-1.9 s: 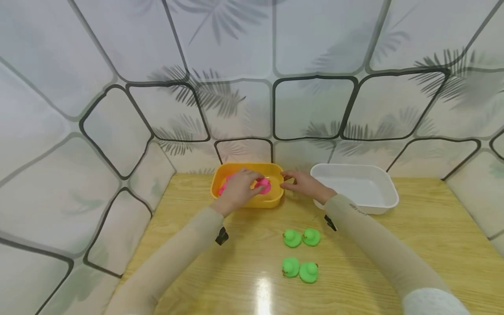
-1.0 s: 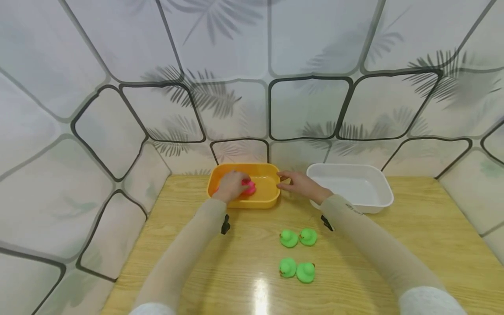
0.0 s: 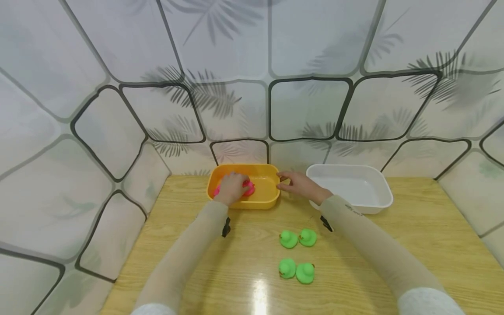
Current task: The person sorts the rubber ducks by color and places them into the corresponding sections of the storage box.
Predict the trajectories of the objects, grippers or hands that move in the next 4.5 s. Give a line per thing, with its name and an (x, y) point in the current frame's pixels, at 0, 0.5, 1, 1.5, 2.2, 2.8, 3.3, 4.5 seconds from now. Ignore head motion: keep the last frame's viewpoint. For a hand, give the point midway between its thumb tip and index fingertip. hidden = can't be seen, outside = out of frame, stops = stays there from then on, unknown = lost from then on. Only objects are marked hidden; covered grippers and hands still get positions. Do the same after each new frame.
white plastic tray: (350, 188) (350, 188) (350, 188) (350, 188) (349, 188) (344, 189) (339, 190) (339, 189)
green rubber duck: (308, 238) (308, 238) (308, 238) (308, 238) (308, 238) (308, 238) (307, 238) (325, 188)
left hand: (250, 185) (252, 182) (273, 183) (294, 183) (310, 186) (307, 188) (302, 185) (301, 187)
right hand: (277, 180) (279, 179) (287, 195) (301, 217) (305, 225) (305, 228) (304, 235) (325, 187)

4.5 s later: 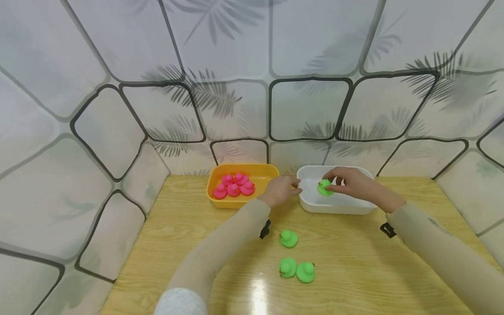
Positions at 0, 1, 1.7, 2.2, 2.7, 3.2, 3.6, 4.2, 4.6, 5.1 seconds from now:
green rubber duck: (325, 187) (314, 183) stops
green rubber duck: (306, 272) (306, 272) (306, 272) (306, 272) (306, 272) (306, 272) (306, 272) (305, 272) (308, 269) (320, 240)
right hand: (325, 186) (311, 180) (311, 181) (313, 179) (317, 191) (316, 222) (308, 253) (304, 267) (307, 267) (322, 240)

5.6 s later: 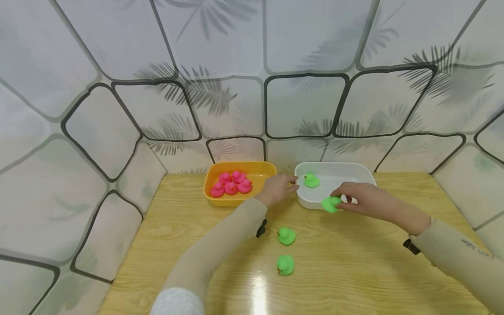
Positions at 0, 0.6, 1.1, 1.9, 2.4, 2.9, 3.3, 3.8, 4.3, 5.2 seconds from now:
green rubber duck: (332, 204) (330, 178) (330, 176) (328, 180) stops
right hand: (334, 204) (331, 177) (330, 175) (329, 179) (330, 178) (329, 185) (327, 197) (314, 219) (299, 240) (280, 263)

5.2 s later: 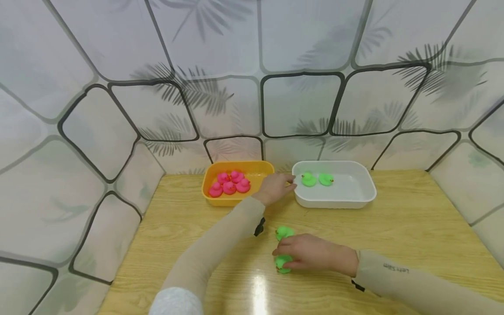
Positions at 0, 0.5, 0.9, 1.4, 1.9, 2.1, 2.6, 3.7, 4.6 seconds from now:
green rubber duck: (283, 264) (287, 264) (305, 254) (330, 225) (346, 193) (349, 184) (347, 171) (345, 179) hidden
right hand: (278, 261) (283, 265) (302, 254) (327, 224) (344, 193) (345, 183) (342, 169) (343, 176) (328, 186)

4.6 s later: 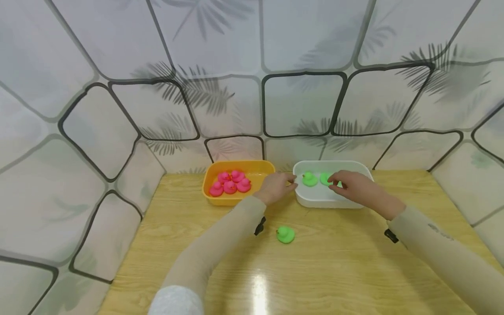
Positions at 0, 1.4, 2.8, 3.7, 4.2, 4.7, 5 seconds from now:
green rubber duck: (286, 234) (285, 234) (310, 225) (321, 189) (318, 186) (314, 191) (313, 191)
right hand: (329, 186) (286, 229) (306, 224) (317, 189) (315, 186) (312, 190) (312, 190)

